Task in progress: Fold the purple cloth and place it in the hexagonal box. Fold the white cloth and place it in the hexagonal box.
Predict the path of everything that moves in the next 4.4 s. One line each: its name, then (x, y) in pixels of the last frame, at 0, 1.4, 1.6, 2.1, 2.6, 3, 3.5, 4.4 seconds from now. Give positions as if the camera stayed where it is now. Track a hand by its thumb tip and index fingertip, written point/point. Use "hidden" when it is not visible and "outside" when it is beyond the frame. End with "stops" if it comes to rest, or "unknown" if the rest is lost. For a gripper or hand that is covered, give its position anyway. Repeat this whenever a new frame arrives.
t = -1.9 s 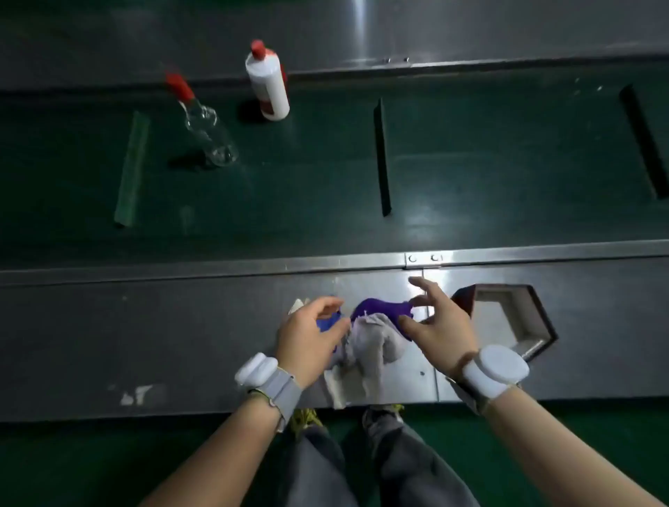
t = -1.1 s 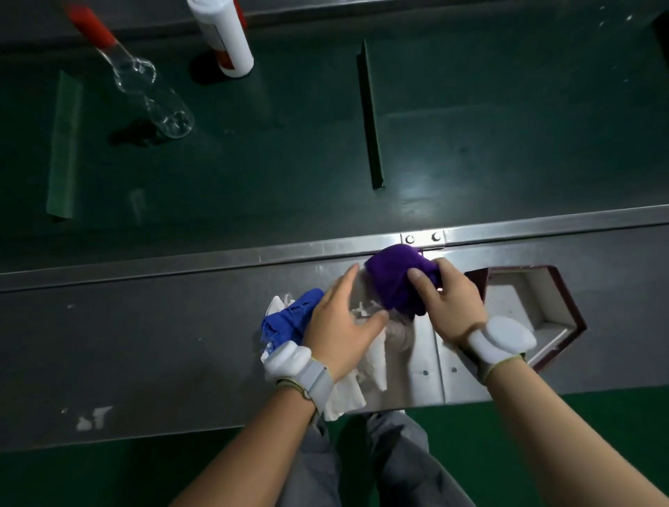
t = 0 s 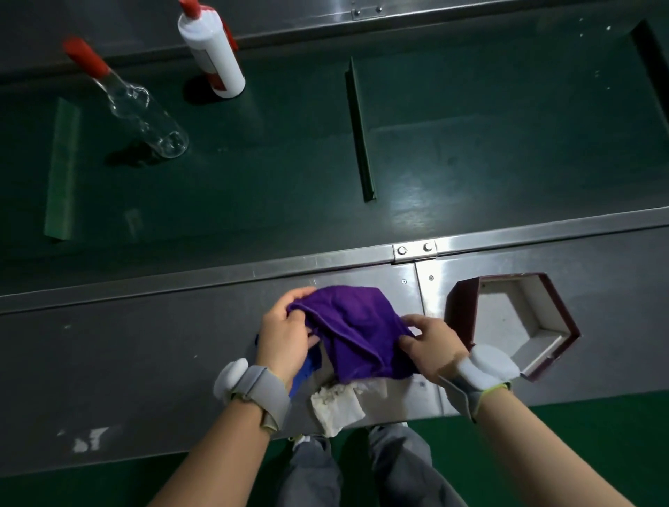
purple cloth: (355, 329) (361, 280) (352, 279) (355, 267) (549, 307) (514, 294) (503, 298) (513, 315)
gray-white knit cloth: (371, 388) (371, 388) (371, 388) (371, 388) (371, 388) (371, 388) (371, 388) (362, 337)
left hand: (300, 314)/(324, 296) (326, 288)/(330, 278) (328, 281)/(292, 267) (333, 273)/(320, 280) (570, 296)/(535, 340) (470, 332)/(467, 324) (472, 339)/(471, 334) (371, 364)/(349, 314)
right hand: (397, 341)/(392, 326) (387, 288)/(394, 273) (378, 276)/(411, 264) (371, 268)/(381, 271) (515, 335)/(540, 318) (527, 314)/(546, 311) (520, 311)/(547, 280) (370, 326)/(381, 327)

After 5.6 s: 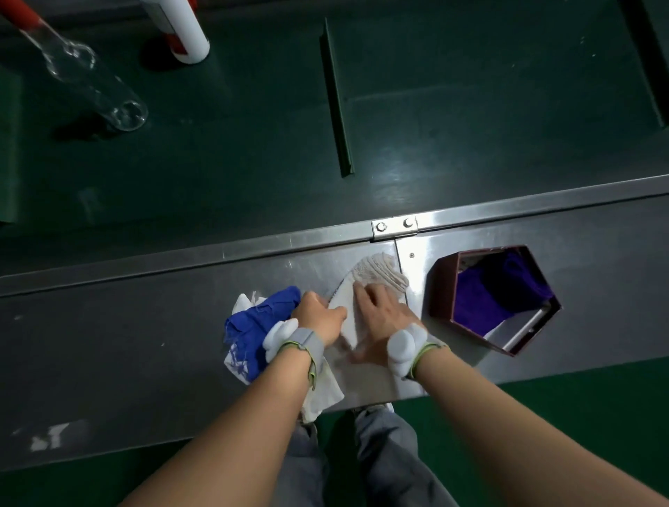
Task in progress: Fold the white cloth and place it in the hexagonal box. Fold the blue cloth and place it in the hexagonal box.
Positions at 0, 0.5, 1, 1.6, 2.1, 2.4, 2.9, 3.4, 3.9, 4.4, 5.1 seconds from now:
purple cloth: (498, 290) (498, 290) (498, 290) (514, 268) (500, 270) (512, 277) (527, 279) (526, 271) stops
gray-white knit cloth: (366, 293) (371, 277) (384, 271) (526, 299) (526, 298) (573, 308) (490, 302) (479, 300) (493, 284) (491, 284) (501, 301)
left hand: (343, 311)/(330, 310) (362, 289)/(352, 291) (360, 262)/(374, 275) (485, 282)/(478, 293) (465, 297)/(465, 289) (480, 288)/(470, 276) (500, 267)/(506, 272) (512, 262)/(505, 275) (472, 278)/(481, 286) (385, 334)/(381, 332) (267, 359)/(246, 296)
right hand: (345, 351)/(358, 286) (371, 280)/(394, 272) (377, 279)/(404, 271) (534, 301)/(556, 300) (530, 300)/(559, 303) (572, 323)/(594, 310) (489, 314)/(498, 312) (488, 309)/(502, 299) (490, 292)/(543, 252) (488, 299)/(529, 250) (279, 327)/(270, 306)

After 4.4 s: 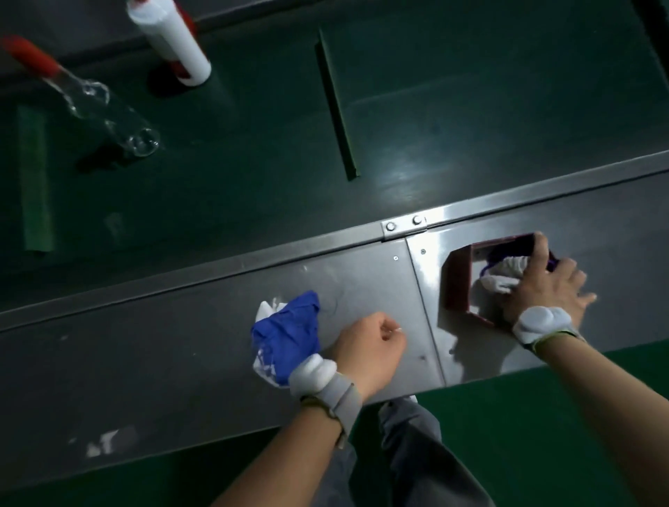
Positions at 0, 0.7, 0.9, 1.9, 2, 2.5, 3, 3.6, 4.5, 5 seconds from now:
gray-white knit cloth: (504, 275) (511, 294) stops
blue cloth: (286, 337) (291, 342) (311, 325) (388, 317) (393, 312) (372, 260) (368, 300) (370, 309) (415, 305) (490, 216)
plain white cloth: (268, 310) (273, 313) (270, 323) (307, 350) stops
left hand: (401, 332)/(398, 329) (291, 362)/(267, 303) (295, 354)/(282, 312) (381, 277)/(397, 260) (377, 281)/(375, 271) (327, 310)/(336, 286) (350, 296)/(332, 277) (367, 319)/(347, 321) (344, 308)/(349, 306) (331, 273)/(330, 270)
right hand: (501, 290)/(539, 239) (300, 330)/(290, 311) (322, 327)/(322, 313) (404, 289)/(405, 279) (401, 288)/(405, 278) (405, 281)/(398, 264) (379, 291)/(392, 264) (371, 315)/(363, 272) (489, 293)/(488, 282) (650, 112)/(628, 114)

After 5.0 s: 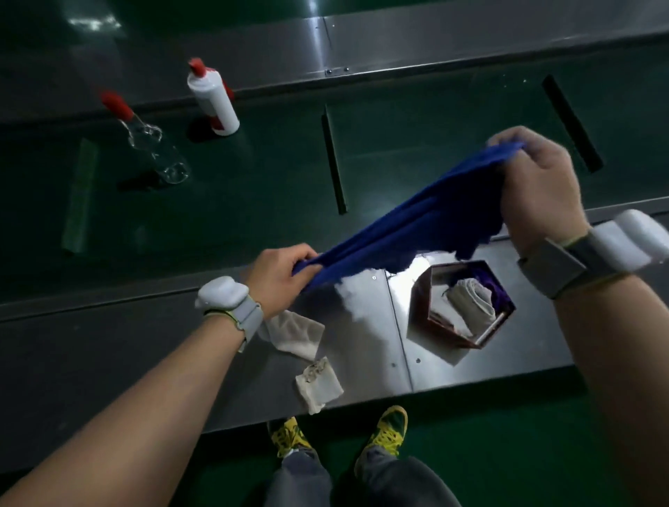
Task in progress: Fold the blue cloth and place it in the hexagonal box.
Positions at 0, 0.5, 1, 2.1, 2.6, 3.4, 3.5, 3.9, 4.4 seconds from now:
blue cloth: (423, 222) (378, 230) (287, 298) (280, 287) (281, 288) (333, 257) (343, 248) (361, 335) (367, 322)
left hand: (320, 266)/(319, 265) (244, 271)/(243, 270) (197, 350)/(203, 342) (295, 299)/(290, 283) (301, 309)/(301, 284) (279, 238)/(286, 232) (285, 230)/(294, 222) (318, 364)/(321, 364) (321, 310)/(315, 296)
right hand: (495, 163)/(479, 161) (480, 122)/(480, 156) (398, 310)/(390, 315) (315, 309)/(304, 297) (312, 304)/(301, 280) (415, 230)/(416, 227) (423, 236)/(424, 230) (413, 377)/(413, 372) (402, 328)/(411, 317)

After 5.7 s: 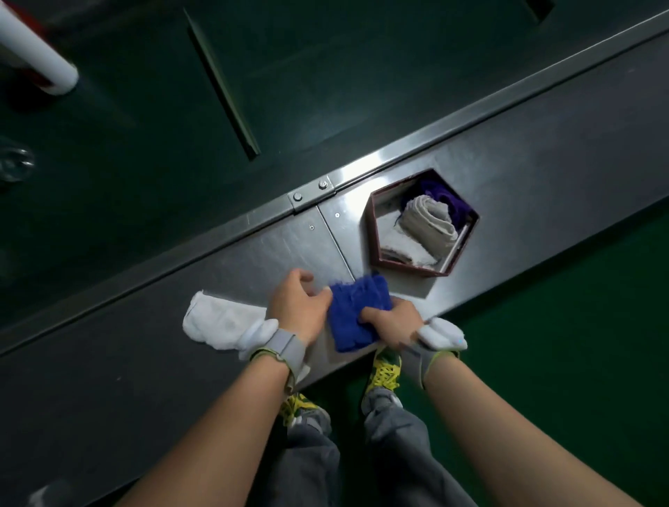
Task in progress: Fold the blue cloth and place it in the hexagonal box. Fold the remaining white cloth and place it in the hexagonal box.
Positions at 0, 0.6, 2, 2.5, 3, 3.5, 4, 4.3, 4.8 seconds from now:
blue cloth: (359, 312) (420, 200) (390, 243) stops
small stained white cloth: (282, 371) (282, 371) (274, 367) (295, 340) (376, 258) (395, 201) (391, 202) (391, 205) (395, 194)
left hand: (329, 291)/(317, 286) (344, 241)/(347, 233) (226, 335)/(222, 362) (273, 367)/(272, 351) (327, 297)/(327, 284) (377, 274)/(374, 248) (387, 270)/(389, 241) (364, 278)/(370, 259) (206, 325)/(185, 312)
right hand: (358, 316)/(364, 317) (433, 218)/(421, 202) (256, 390)/(287, 356) (293, 357)/(285, 337) (380, 250)/(380, 248) (400, 176)/(412, 201) (400, 183)/(399, 204) (401, 181)/(407, 190) (226, 334)/(249, 304)

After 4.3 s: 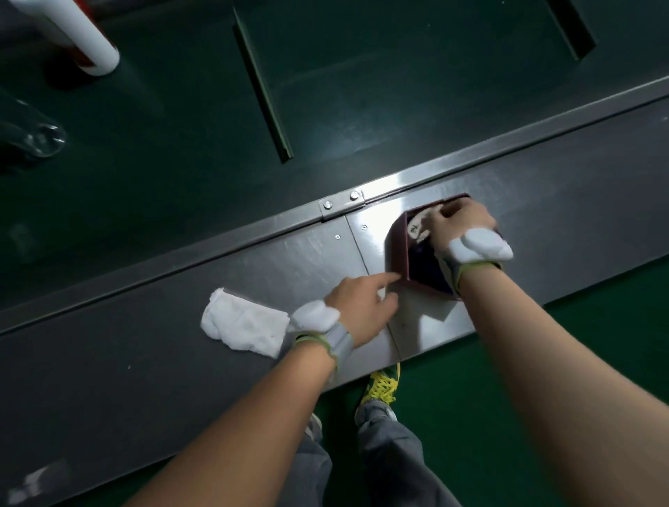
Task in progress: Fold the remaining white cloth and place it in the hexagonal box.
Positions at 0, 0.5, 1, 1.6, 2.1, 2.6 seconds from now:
plain white cloth: (245, 323) (233, 319) (345, 317) (451, 242) (446, 240) (436, 233)
left hand: (392, 295)/(397, 276) (226, 324)/(205, 308) (323, 303)/(322, 296) (446, 247)/(432, 229) (450, 261)/(437, 222) (434, 291)/(438, 230)
right hand: (438, 204)/(440, 212) (245, 335)/(269, 307) (362, 330)/(358, 319) (471, 251)/(480, 248) (465, 268)/(461, 268) (450, 266)/(450, 260)

